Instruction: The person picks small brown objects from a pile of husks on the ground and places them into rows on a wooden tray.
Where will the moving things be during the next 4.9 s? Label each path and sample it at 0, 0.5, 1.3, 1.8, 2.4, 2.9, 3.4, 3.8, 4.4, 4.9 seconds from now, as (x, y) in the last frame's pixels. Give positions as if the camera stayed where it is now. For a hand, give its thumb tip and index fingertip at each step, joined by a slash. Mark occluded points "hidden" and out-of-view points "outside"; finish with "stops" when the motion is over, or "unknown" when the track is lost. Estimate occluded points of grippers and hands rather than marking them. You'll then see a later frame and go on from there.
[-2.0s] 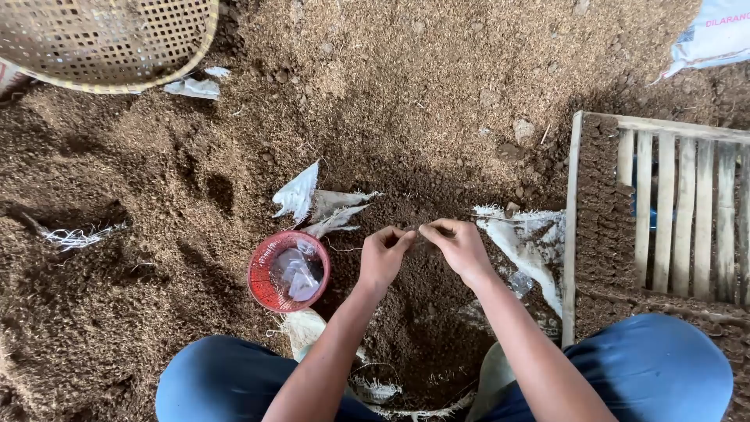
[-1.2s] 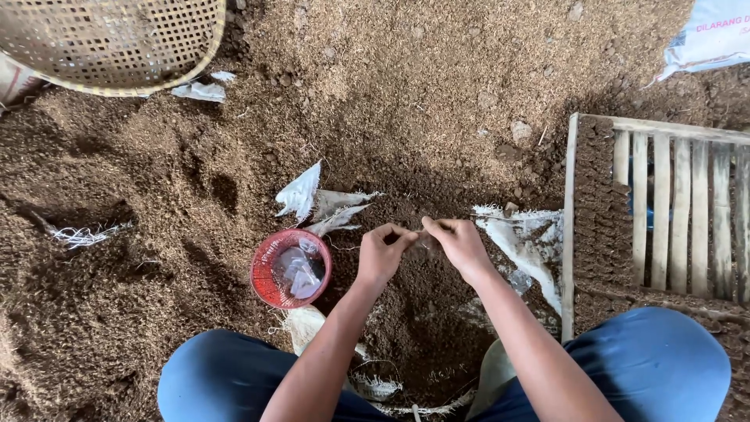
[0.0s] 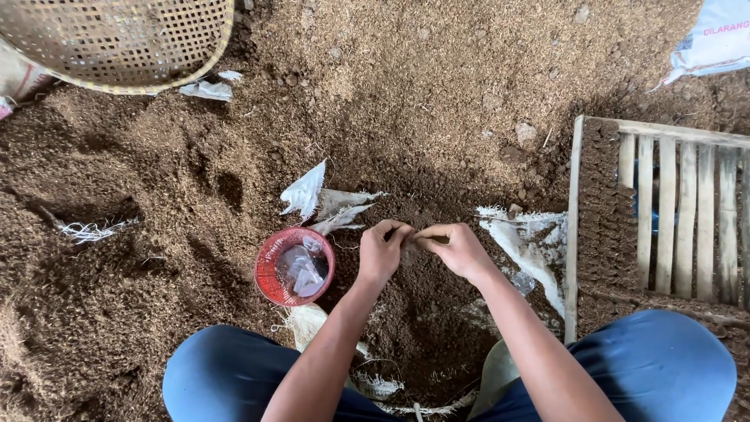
right hand: (414, 241)/(414, 239) (414, 243)/(414, 242) (418, 230)/(419, 226) (421, 233)/(419, 227) (418, 231)/(417, 228) (419, 232)/(416, 230) (413, 240)/(412, 236) (413, 242)/(415, 238) (431, 220)/(437, 209) (415, 233)/(415, 229)

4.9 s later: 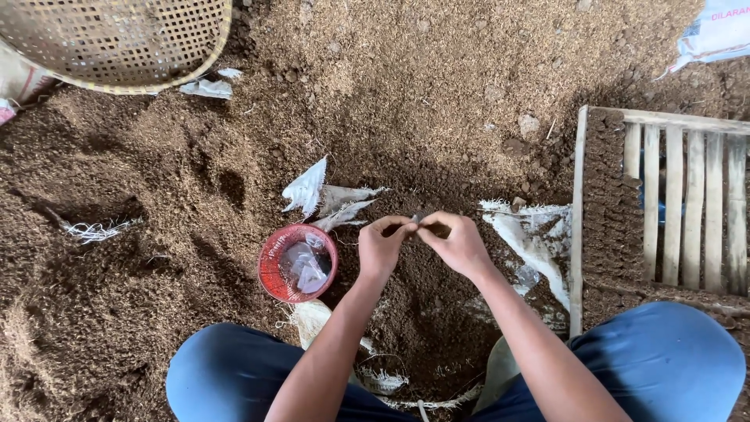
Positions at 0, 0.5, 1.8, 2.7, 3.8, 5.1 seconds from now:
small clear plastic seedling bag: (417, 222) (417, 220) (413, 231) (400, 235) (396, 237) (413, 243)
left hand: (411, 225)/(410, 225) (411, 228)/(412, 222) (403, 235)/(413, 231) (398, 240)/(398, 235) (392, 241)/(395, 239) (405, 249)/(407, 251)
right hand: (417, 230)/(417, 225) (415, 233)/(418, 227) (417, 241)/(413, 238) (425, 248)/(424, 237) (406, 246)/(417, 226) (435, 182)/(430, 207)

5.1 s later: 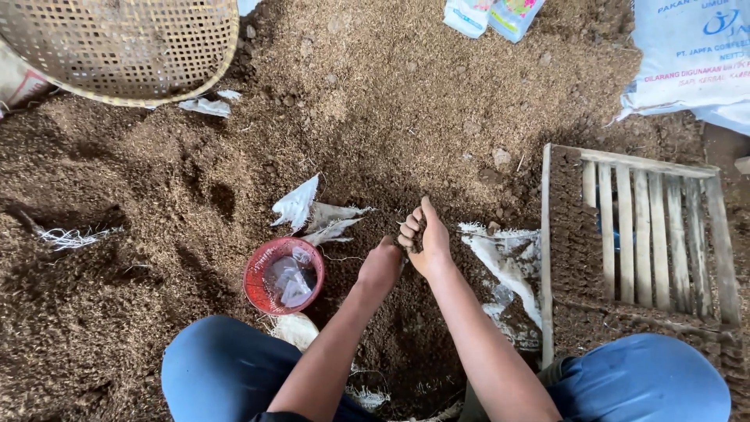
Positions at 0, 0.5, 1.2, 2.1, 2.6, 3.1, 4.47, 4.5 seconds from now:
right hand: (425, 197)/(420, 219) (428, 196)/(419, 220) (428, 196)/(419, 224) (401, 231)/(405, 244) (391, 258)/(397, 262) (397, 255)/(401, 254) (427, 196)/(410, 223) (428, 196)/(410, 224)

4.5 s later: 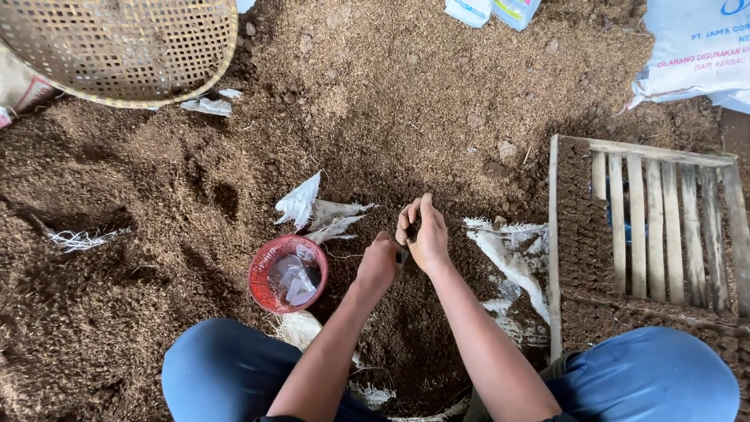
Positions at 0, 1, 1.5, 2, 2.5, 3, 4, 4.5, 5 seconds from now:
left hand: (398, 267)/(397, 258) (399, 267)/(398, 256) (394, 264)/(391, 254) (390, 260)/(390, 259) (392, 258)/(396, 250) (387, 246)/(389, 243) (385, 242)/(389, 238) (399, 242)/(398, 239) (394, 242)/(395, 248)
right hand: (428, 192)/(411, 220) (398, 209)/(407, 234) (403, 256)/(401, 257) (392, 257)/(397, 257) (397, 262)/(396, 255) (394, 251)/(393, 248) (405, 249)/(404, 248) (393, 251)/(395, 244) (399, 243)/(397, 244)

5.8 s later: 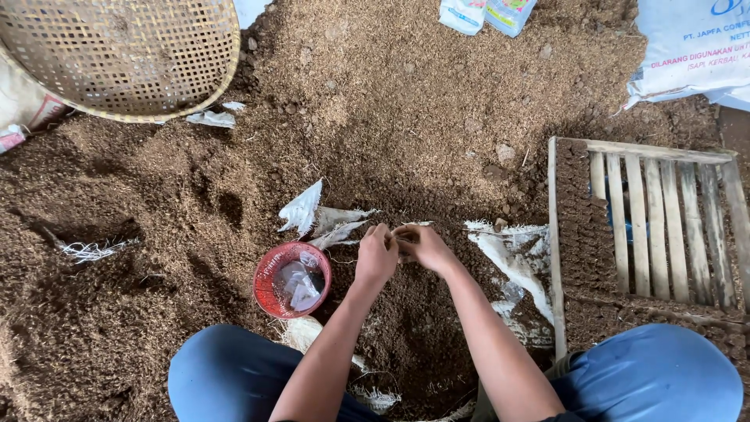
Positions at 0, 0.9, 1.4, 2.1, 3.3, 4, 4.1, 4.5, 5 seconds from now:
left hand: (389, 241)/(390, 245) (393, 241)/(394, 244) (393, 239)/(394, 244) (420, 254)/(401, 231) (405, 247)/(400, 232) (400, 246)/(399, 234) (399, 244)/(397, 232) (400, 243)/(396, 225) (404, 244)/(402, 229)
right hand: (393, 244)/(395, 235) (393, 247)/(392, 244) (397, 242)/(394, 236) (410, 232)/(409, 230) (404, 241)/(409, 238) (423, 237)/(418, 241) (417, 266)/(414, 274) (390, 293)/(395, 278) (418, 205)/(419, 225)

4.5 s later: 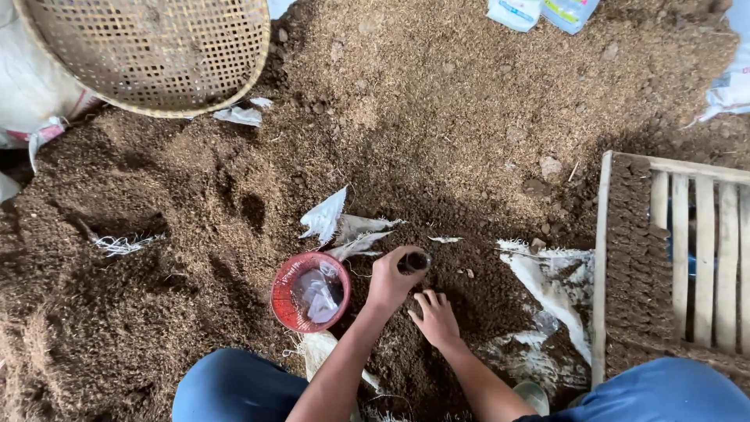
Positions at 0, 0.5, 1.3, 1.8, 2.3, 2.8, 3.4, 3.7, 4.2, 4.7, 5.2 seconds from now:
small clear plastic seedling bag: (414, 263) (420, 264) (432, 270) (430, 271) (429, 272) (430, 272) (419, 266) stops
left hand: (425, 271)/(422, 251) (430, 273)/(428, 255) (445, 279)/(442, 258) (441, 284)/(438, 265) (442, 285)/(438, 265) (443, 286)/(436, 263) (435, 273)/(431, 249) stops
right hand: (410, 312)/(416, 296) (448, 230)/(447, 252) (458, 193)/(451, 216) (461, 196)/(453, 221) (461, 198)/(458, 226) (460, 198)/(457, 228) (426, 258)/(451, 260) (422, 262)/(449, 265) (428, 271)/(446, 270) (424, 260)/(448, 266) (430, 264)/(446, 271)

